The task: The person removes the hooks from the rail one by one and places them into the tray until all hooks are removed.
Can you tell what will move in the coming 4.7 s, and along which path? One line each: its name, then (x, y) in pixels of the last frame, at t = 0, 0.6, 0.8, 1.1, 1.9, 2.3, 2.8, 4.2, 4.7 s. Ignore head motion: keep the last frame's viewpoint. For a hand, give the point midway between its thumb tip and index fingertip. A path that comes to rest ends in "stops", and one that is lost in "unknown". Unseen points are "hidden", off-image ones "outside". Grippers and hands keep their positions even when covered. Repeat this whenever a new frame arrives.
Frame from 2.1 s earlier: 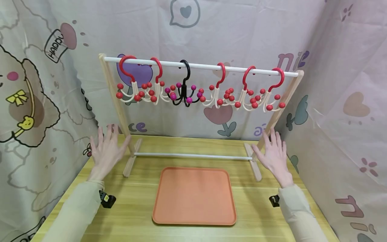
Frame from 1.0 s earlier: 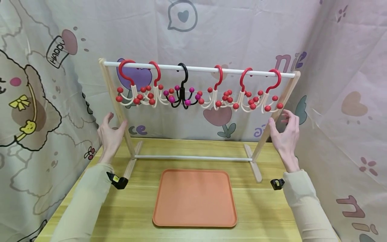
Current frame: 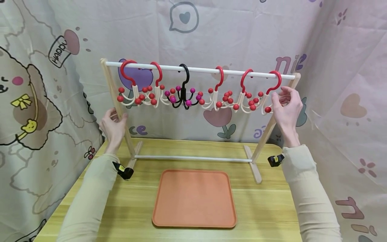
red and cream multi-prong hook: (265, 99) (265, 99) (265, 98) (265, 98) (268, 95) (269, 93) (271, 92) (245, 125) (210, 151)
right hand: (276, 88) (274, 85) (273, 85) (273, 84) (276, 81) (278, 80) (283, 78) (251, 114) (213, 143)

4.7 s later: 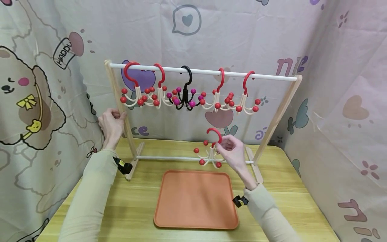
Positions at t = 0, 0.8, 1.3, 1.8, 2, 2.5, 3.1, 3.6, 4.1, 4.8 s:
red and cream multi-prong hook: (212, 152) (182, 174) (177, 178) stops
right hand: (214, 144) (182, 169) (175, 174) (175, 175) (175, 175) (177, 171) (193, 148) (219, 116) (233, 97) (240, 83)

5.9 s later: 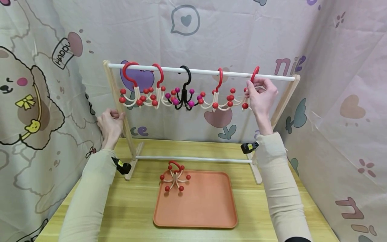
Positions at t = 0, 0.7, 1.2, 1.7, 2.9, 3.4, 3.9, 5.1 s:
red and cream multi-prong hook: (249, 95) (255, 94) (256, 102) (243, 130) (204, 169) (199, 176) stops
right hand: (247, 79) (260, 78) (265, 88) (250, 120) (207, 163) (202, 169) (199, 172) (199, 173)

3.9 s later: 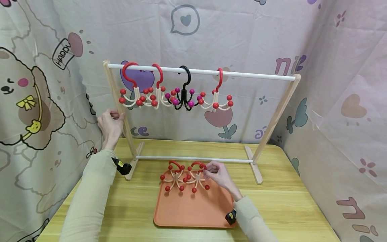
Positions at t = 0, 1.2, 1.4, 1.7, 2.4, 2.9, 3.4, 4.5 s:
right hand: (200, 172) (199, 173) (199, 172) (202, 165) (216, 126) (221, 97) (216, 86) (218, 81)

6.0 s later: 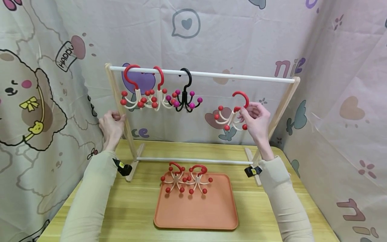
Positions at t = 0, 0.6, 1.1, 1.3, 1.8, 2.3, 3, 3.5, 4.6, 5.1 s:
red and cream multi-prong hook: (233, 116) (226, 152) (224, 166) (224, 169) (223, 176) (221, 179) stops
right hand: (240, 107) (231, 146) (229, 162) (229, 166) (229, 171) (226, 175) (224, 175) (224, 175) (224, 152) (213, 126)

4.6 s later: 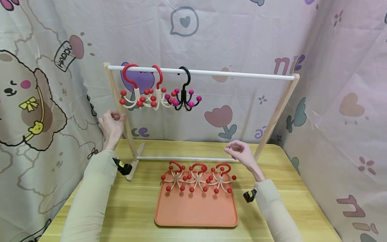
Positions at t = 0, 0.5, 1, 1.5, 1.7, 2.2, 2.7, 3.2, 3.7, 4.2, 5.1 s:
black hook with magenta balls: (183, 95) (183, 95) (183, 95) (183, 95) (183, 95) (184, 95) (184, 95) (187, 93) (188, 91) (189, 90) (194, 118)
right hand: (223, 150) (212, 125) (199, 101) (187, 89) (184, 85) (184, 82) (184, 82) (187, 81) (191, 79) (193, 80) (198, 115)

